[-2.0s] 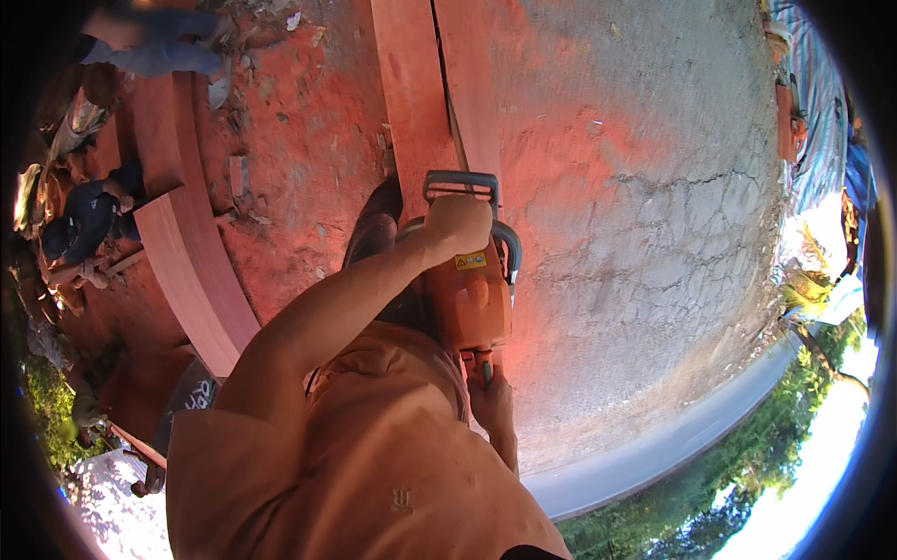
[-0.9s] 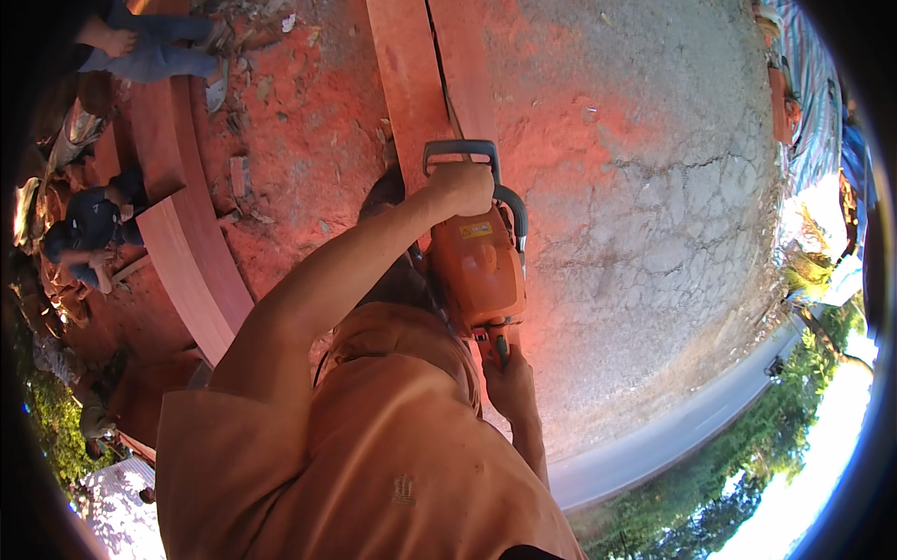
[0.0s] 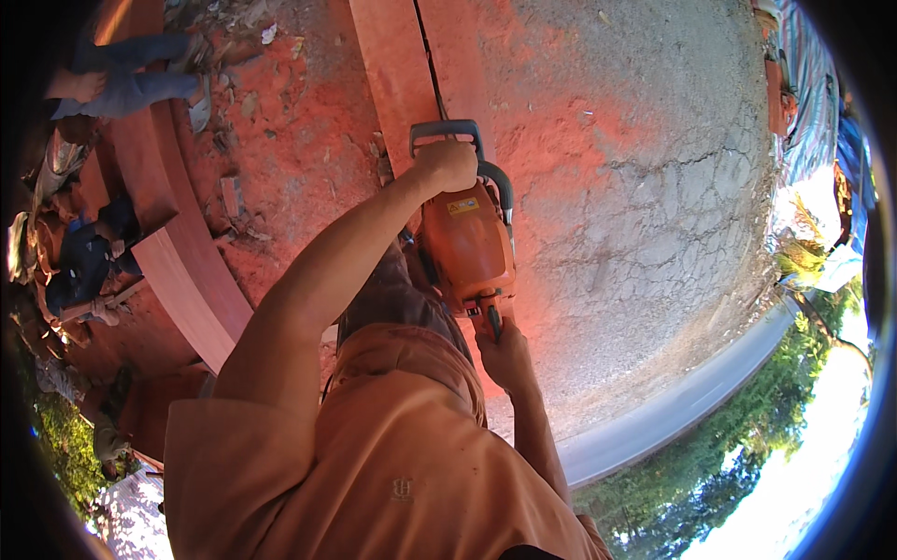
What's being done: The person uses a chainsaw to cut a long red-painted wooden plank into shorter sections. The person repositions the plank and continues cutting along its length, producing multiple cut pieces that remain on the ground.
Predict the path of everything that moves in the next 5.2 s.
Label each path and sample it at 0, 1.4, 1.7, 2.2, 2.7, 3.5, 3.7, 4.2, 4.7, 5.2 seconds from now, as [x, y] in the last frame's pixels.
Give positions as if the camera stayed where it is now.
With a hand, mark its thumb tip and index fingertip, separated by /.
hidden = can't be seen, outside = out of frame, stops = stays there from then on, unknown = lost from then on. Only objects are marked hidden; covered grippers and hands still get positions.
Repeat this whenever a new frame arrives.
orange chainsaw: [464, 227] [436, 146] [432, 135] [430, 124] [418, 102] [404, 60] [405, 61] [411, 65] [407, 56] [397, 38]
left hand: [469, 175]/[462, 164] [448, 101]/[440, 81] [440, 84]/[433, 77] [444, 81]/[439, 66] [429, 67]/[425, 60] [414, 37]/[406, 46] [415, 39]/[409, 45] [416, 38]/[413, 45] [412, 31]/[409, 37] [402, 21]/[399, 26]
right hand: [483, 334]/[491, 333] [454, 241]/[461, 240] [448, 232]/[455, 230] [446, 234]/[459, 240] [427, 217]/[449, 225] [405, 159]/[438, 171] [401, 158]/[437, 169] [401, 163]/[437, 176] [396, 141]/[429, 159] [386, 113]/[411, 130]

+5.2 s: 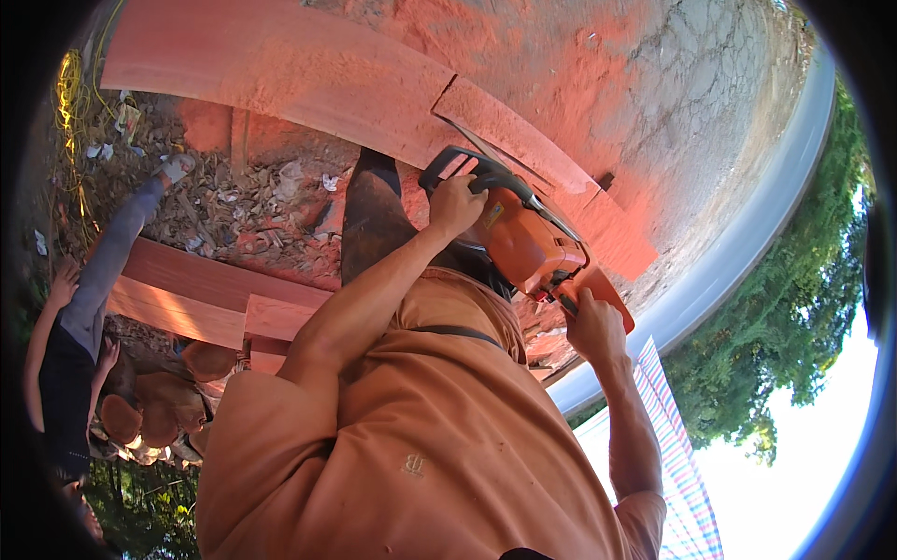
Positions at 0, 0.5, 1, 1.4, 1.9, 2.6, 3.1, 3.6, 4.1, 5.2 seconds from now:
orange chainsaw: [513, 228] [516, 224] [522, 229] [518, 225] [519, 223] [504, 230] [496, 231] [487, 228] stops
left hand: [486, 191]/[480, 186] [486, 186]/[481, 182] [494, 191]/[490, 187] [491, 186]/[488, 182] [493, 188]/[491, 183] [473, 189]/[469, 182] [452, 178]/[450, 179] [441, 172]/[441, 172] [436, 166]/[431, 167] [419, 160]/[422, 158]
right hand: [569, 309]/[583, 309] [569, 304]/[584, 303] [576, 312]/[591, 310] [573, 307]/[589, 304] [574, 304]/[594, 303] [561, 311]/[575, 307] [552, 312]/[554, 309] [540, 305]/[542, 305] [526, 308]/[528, 308] [514, 313]/[516, 311]

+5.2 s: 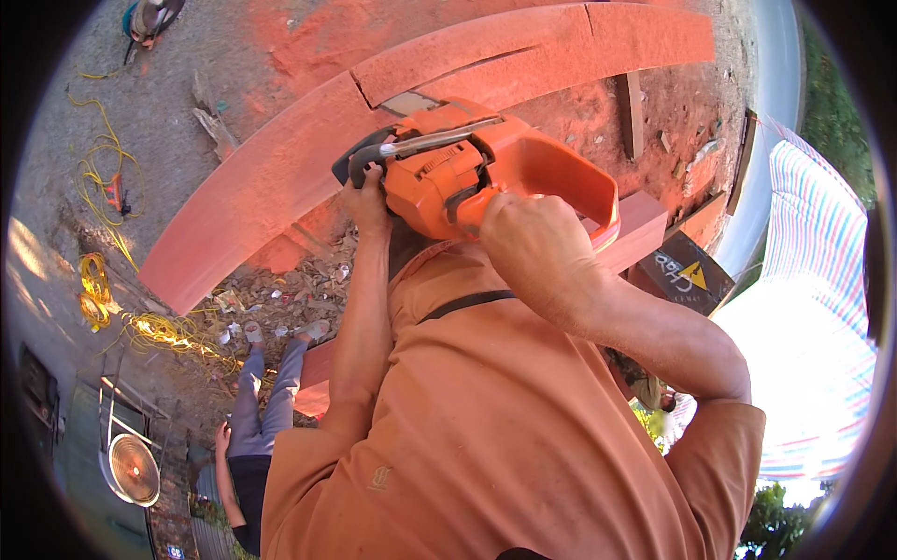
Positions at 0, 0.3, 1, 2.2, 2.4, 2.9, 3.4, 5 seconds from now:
orange chainsaw: [448, 171] [449, 173] [447, 170] [462, 179] [499, 179] [670, 186] [642, 144] [527, 94]
left hand: [374, 168]/[376, 164] [377, 164]/[380, 163] [375, 163]/[379, 163] [384, 167]/[386, 164] [408, 163]/[412, 158] [631, 165]/[623, 158] [603, 138]/[596, 143] [472, 95]/[459, 97]
right hand: [516, 237]/[519, 234] [528, 239]/[526, 234] [519, 236]/[518, 235] [554, 240]/[555, 228] [610, 238]/[614, 228] [768, 267]/[768, 231] [730, 173]/[725, 146] [611, 109]/[609, 89]

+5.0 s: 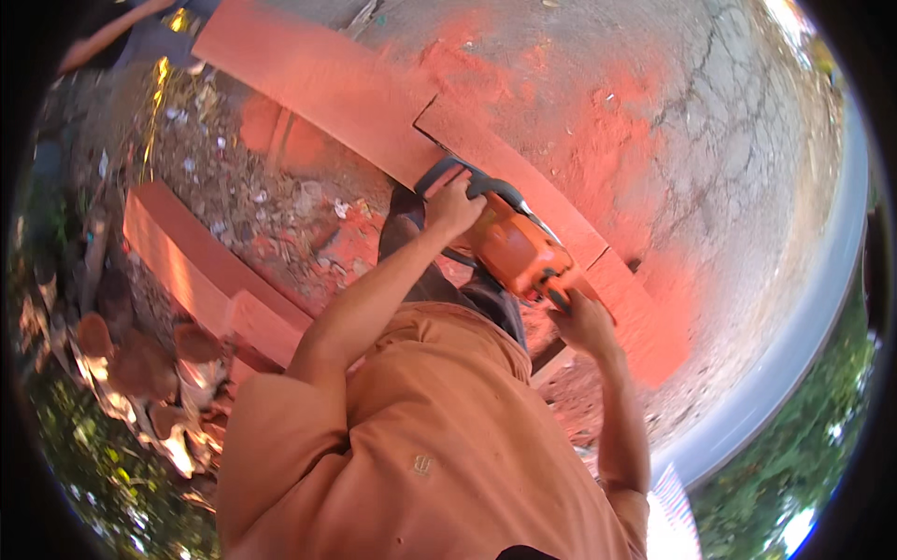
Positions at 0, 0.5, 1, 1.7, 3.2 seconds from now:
orange chainsaw: [507, 238] [506, 230] [508, 234] [509, 232] [483, 223]
left hand: [478, 196]/[469, 190] [482, 191]/[474, 193] [484, 196]/[476, 198] [487, 190]/[478, 192] [475, 179]/[459, 173]
right hand: [548, 311]/[563, 299] [550, 293]/[565, 287] [549, 295]/[563, 287] [549, 296]/[562, 287] [530, 306]/[551, 300]

